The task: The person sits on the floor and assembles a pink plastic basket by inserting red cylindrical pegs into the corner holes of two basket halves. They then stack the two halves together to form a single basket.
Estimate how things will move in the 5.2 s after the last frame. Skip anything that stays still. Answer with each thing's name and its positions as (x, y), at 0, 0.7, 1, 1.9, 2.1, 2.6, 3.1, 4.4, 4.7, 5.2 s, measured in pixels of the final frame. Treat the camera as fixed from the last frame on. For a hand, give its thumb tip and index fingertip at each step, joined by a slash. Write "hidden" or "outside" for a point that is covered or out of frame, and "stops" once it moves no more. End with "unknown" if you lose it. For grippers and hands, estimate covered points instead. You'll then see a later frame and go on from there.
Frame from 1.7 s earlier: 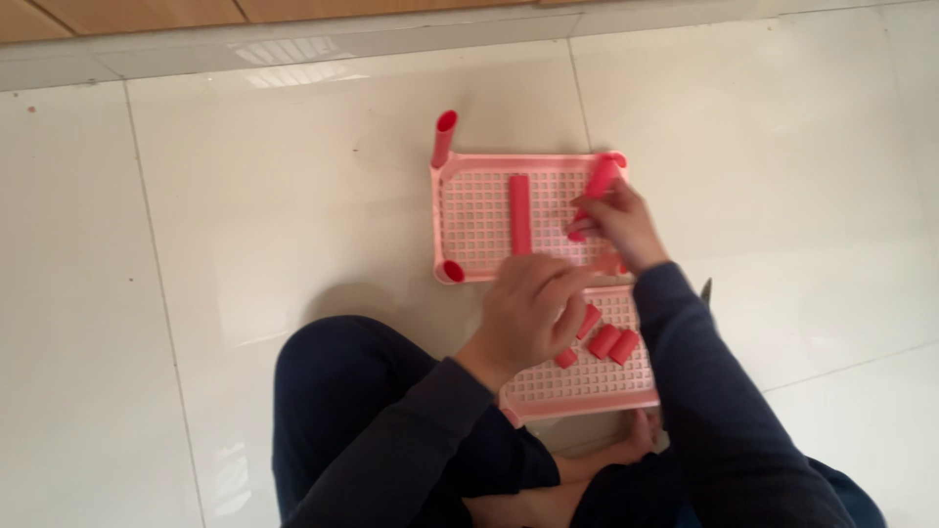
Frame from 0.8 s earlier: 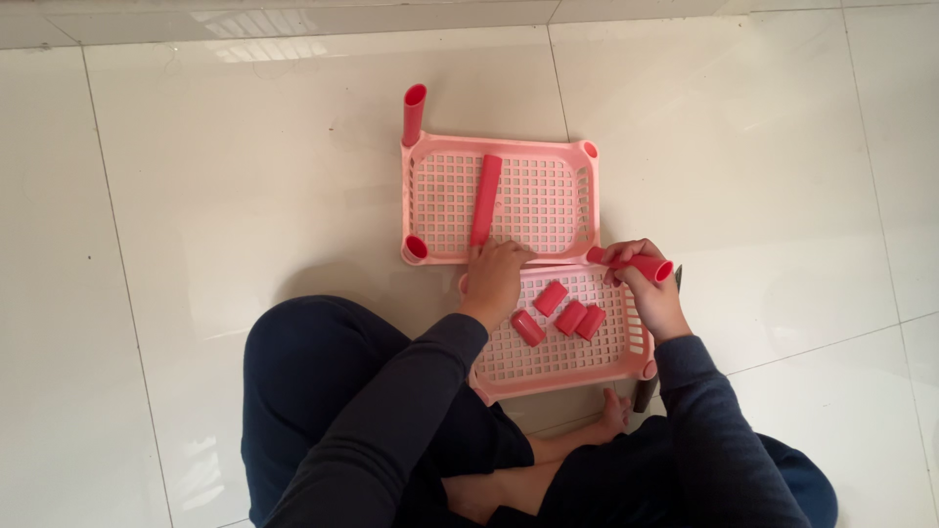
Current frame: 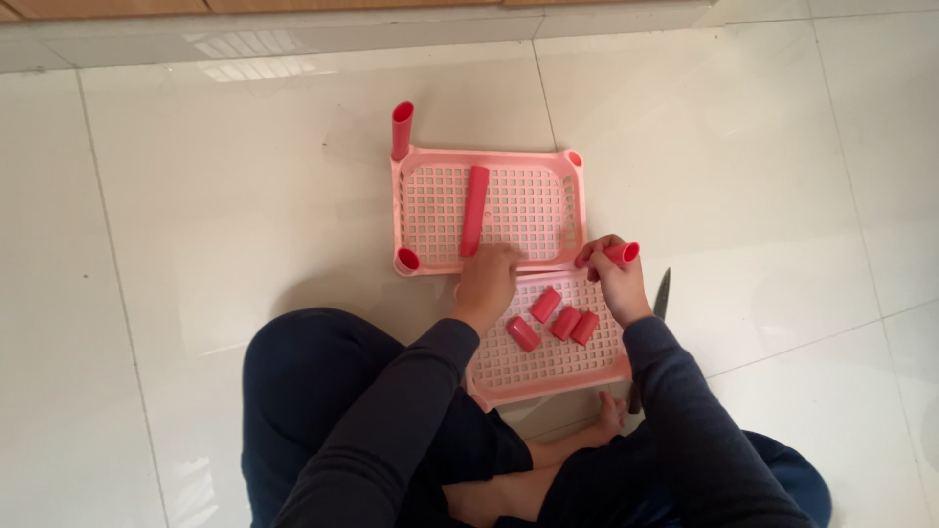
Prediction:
pink plastic basket tray: (489, 211) (458, 193) (455, 200) (460, 201) (461, 203) (475, 217) stops
pink plastic basket tray: (550, 336) (550, 336) (550, 336) (550, 336) (550, 336) (550, 336) (565, 353) (578, 353) (576, 352) (582, 369)
long red tube: (612, 257) (574, 259) stops
long red tube: (474, 211) (583, 210) (589, 170) (578, 138) (577, 137) (583, 147) stops
short red peg: (584, 327) (584, 327) (584, 327) (584, 327) (584, 327) (584, 327) (595, 351) hidden (624, 306) hidden
short red peg: (544, 305) (544, 305) (544, 305) (544, 305) (544, 305) (544, 305) (544, 305) (547, 308) (612, 298) (657, 291)
left hand: (508, 264)/(524, 255) (547, 242)/(543, 210) (538, 249)/(524, 213) (522, 273)/(522, 265) (522, 274)/(522, 265) (494, 243)/(494, 227) (478, 342)/(453, 314) (472, 354)/(467, 317) (476, 347)/(468, 310) (410, 325)/(401, 284)
right hand: (595, 254)/(594, 255) (610, 210)/(610, 186) (600, 164)/(606, 161) (578, 135)/(595, 131) (574, 135)/(591, 133) (706, 220)/(723, 215) (573, 349)/(583, 318) (521, 336)/(533, 316) (605, 300)/(614, 290) (624, 304)/(645, 288)

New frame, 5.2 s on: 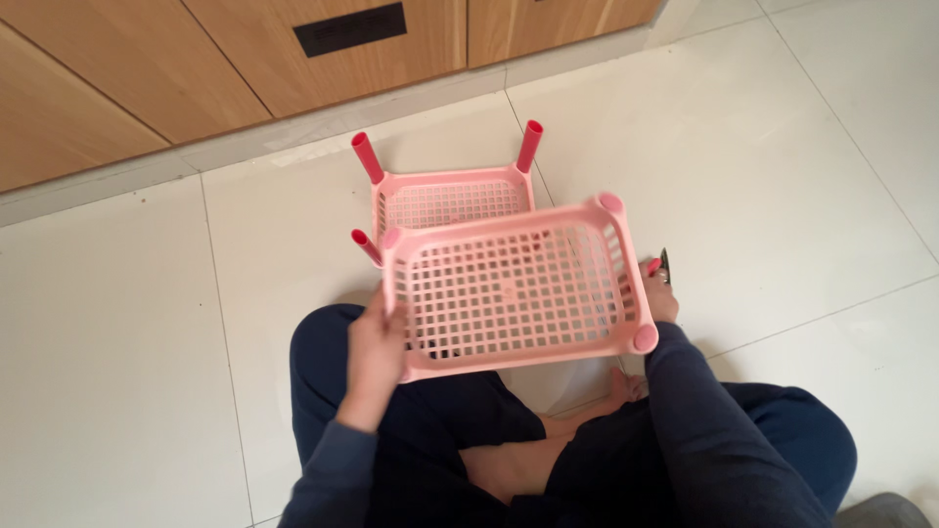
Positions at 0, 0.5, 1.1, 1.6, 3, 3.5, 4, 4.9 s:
pink plastic basket tray: (455, 202) (455, 202) (484, 278) (489, 291) stops
pink plastic basket tray: (511, 290) (377, 203) (410, 205) (511, 227) (504, 249) (506, 246) (507, 247) (532, 267)
long red tube: (530, 234) (530, 234) (591, 292) (595, 299) (595, 299) (595, 299) (595, 299) hidden
short red peg: (653, 267) (630, 264) (595, 258) stops
left hand: (401, 303)/(391, 274) (288, 289)/(291, 264) (311, 270)/(309, 245) (407, 238)/(399, 206) (405, 285)/(415, 267) (412, 277)/(413, 260) (411, 279)/(416, 263) (435, 307)/(431, 289)
right hand: (626, 286)/(644, 268) (553, 260)/(575, 225) (581, 298)/(592, 277) (633, 229)/(619, 224) (604, 249)/(599, 247) (609, 245)/(607, 246) (608, 250)/(609, 254) (464, 334)/(474, 291)

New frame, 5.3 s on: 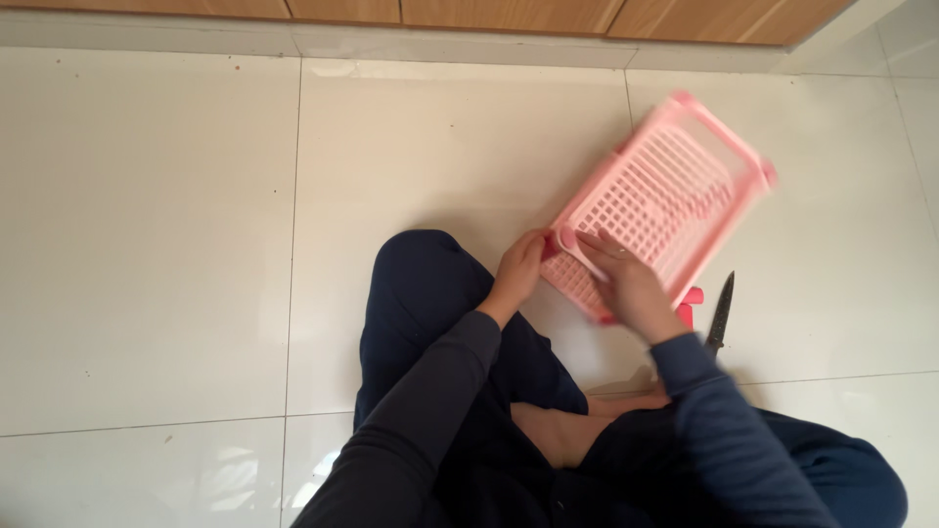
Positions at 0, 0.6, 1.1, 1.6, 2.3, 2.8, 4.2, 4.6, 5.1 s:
pink plastic basket tray: (607, 249) (607, 249) (607, 249) (607, 249) (607, 249) (607, 249) (601, 246) (608, 243) (635, 261)
pink plastic basket tray: (660, 210) (642, 202) (652, 200) (644, 210) (655, 213) (664, 221) (616, 224) (623, 216) (665, 172)
left hand: (542, 240)/(554, 236) (582, 287)/(587, 273) (549, 187)/(541, 151) (549, 205)/(546, 181) (553, 206)/(550, 194) (553, 232)/(549, 208) (472, 249)/(486, 218) (513, 260)/(524, 219) (545, 183)/(548, 192)
right hand: (590, 278)/(577, 244) (691, 297)/(663, 292) (617, 215)/(615, 188) (556, 186)/(564, 177) (526, 160)/(537, 117) (721, 262)/(769, 221) (661, 325)/(660, 306) (651, 316)/(654, 302) (768, 230)/(732, 236)

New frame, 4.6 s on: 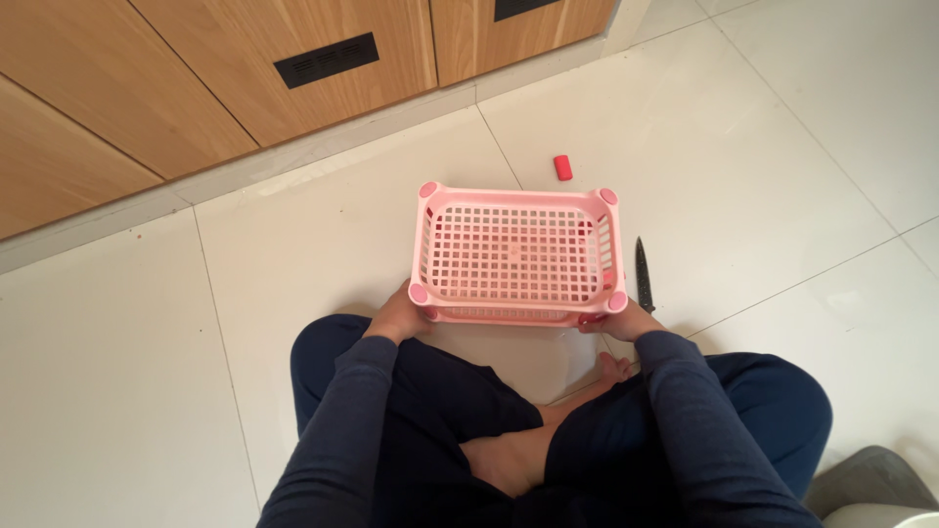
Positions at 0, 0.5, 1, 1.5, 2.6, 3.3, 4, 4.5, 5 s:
pink plastic basket tray: (514, 279) (526, 299) (500, 261) (493, 257) (507, 254) stops
pink plastic basket tray: (515, 251) (518, 210) (500, 279) (493, 283) (503, 286) (500, 281) stops
short red peg: hidden hidden hidden (608, 277) (626, 300) (613, 291) stops
short red peg: (605, 321) (605, 321) (605, 321) (605, 321) (605, 321) (605, 321) (624, 275) (644, 228) (675, 229)
left hand: (432, 329)/(429, 286) (421, 256)/(433, 259) (427, 239)/(429, 237) (401, 232)/(382, 237) (441, 292)/(413, 259) (437, 283)/(409, 255) (408, 264)/(384, 234) (465, 168)/(451, 129) (497, 200)/(473, 156)
right hand: (583, 330)/(583, 314) (631, 226)/(608, 239) (598, 223)/(578, 227) (609, 294)/(621, 285) (631, 310)/(615, 299) (628, 300)/(622, 287) (602, 304)/(597, 288) (629, 226)/(633, 218) (682, 215)/(665, 205)

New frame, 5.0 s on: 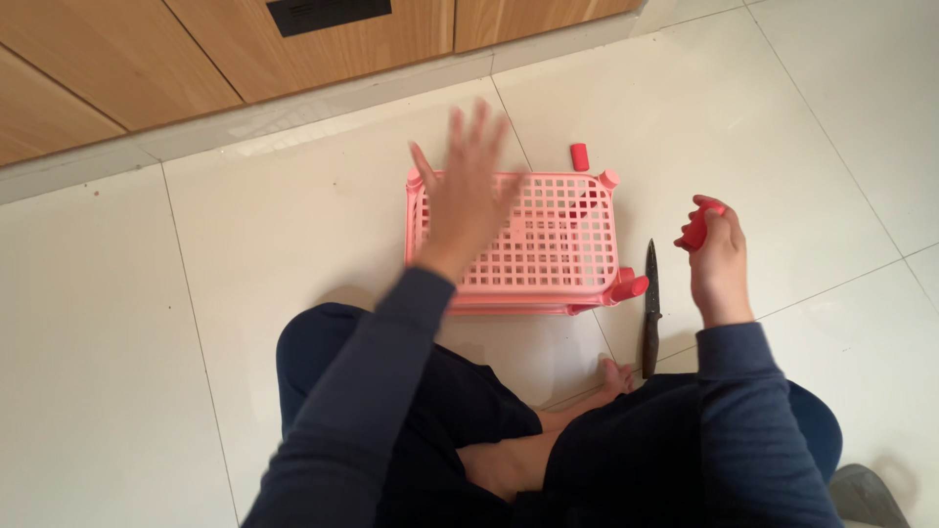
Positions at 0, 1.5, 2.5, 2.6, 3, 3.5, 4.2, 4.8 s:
pink plastic basket tray: (516, 233) (516, 233) (516, 233) (516, 233) (534, 233) (527, 235) (531, 234) (511, 254)
short red peg: (698, 227) (702, 85) (641, 127) (643, 150) (636, 165) (629, 170) (520, 96) (520, 96)
short red peg: (625, 274) (625, 274) (625, 274) (625, 274) (625, 274) (625, 274) (698, 220) (381, 194)
left hand: (522, 178)/(500, 127) (492, 215)/(461, 164) (436, 245)/(409, 217) (414, 245)/(409, 230) (428, 252)/(437, 247) (422, 251)/(432, 245) (417, 248)/(434, 247) (423, 254)/(436, 247)
right hand: (713, 214)/(693, 201) (716, 89)/(716, 77) (640, 132)/(647, 119) (638, 155)/(646, 141) (629, 168)/(631, 155) (632, 164)/(634, 149) (698, 208)/(709, 205) (425, 188)/(410, 174)

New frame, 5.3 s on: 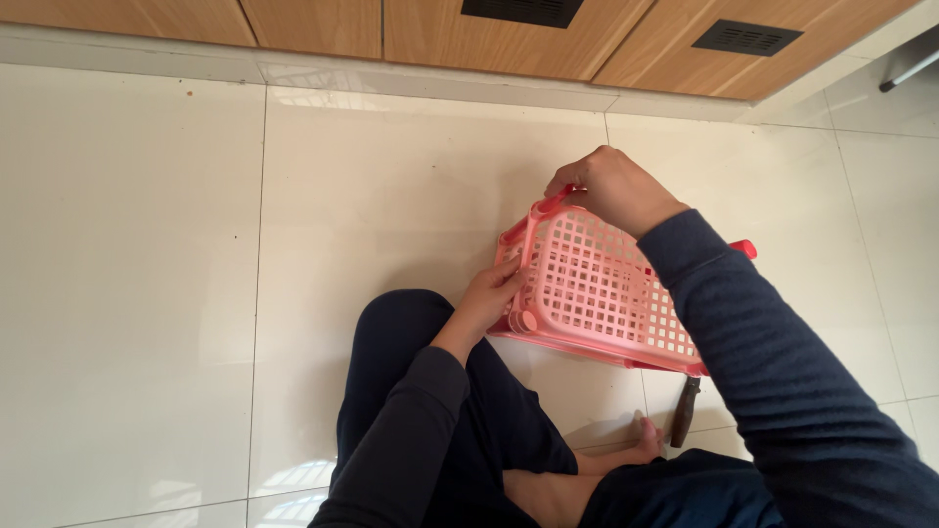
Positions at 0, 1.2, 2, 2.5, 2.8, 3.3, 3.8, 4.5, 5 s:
pink plastic basket tray: (616, 289) (590, 223) (606, 218) (598, 221) (603, 217) (625, 201) (682, 228) (636, 266) (641, 242)
pink plastic basket tray: (582, 304) (566, 239) (562, 239) (555, 244) (558, 240) (561, 241) (578, 202) (653, 208) (657, 192)
short red peg: (558, 198) (524, 150) (524, 150) (524, 150) (524, 150) (524, 150) (524, 150) hidden hidden
short red peg: hidden (675, 215) (606, 253) (535, 282) (538, 282) (581, 248) (779, 286) hidden hidden
left hand: (523, 269)/(530, 255) (479, 234)/(485, 219) (505, 233)/(518, 229) (504, 236)/(523, 237) (509, 235)/(526, 235) (457, 233)/(457, 225) (493, 236)/(475, 237) (570, 194)/(556, 166) (594, 172)/(583, 120)
right hand: (562, 201)/(550, 190) (657, 234)/(659, 212) (605, 269)/(599, 243) (532, 290)/(543, 283) (534, 291)/(545, 285) (564, 254)/(570, 253) (798, 278)/(765, 266) (756, 293)/(774, 289) (725, 179)/(743, 144)

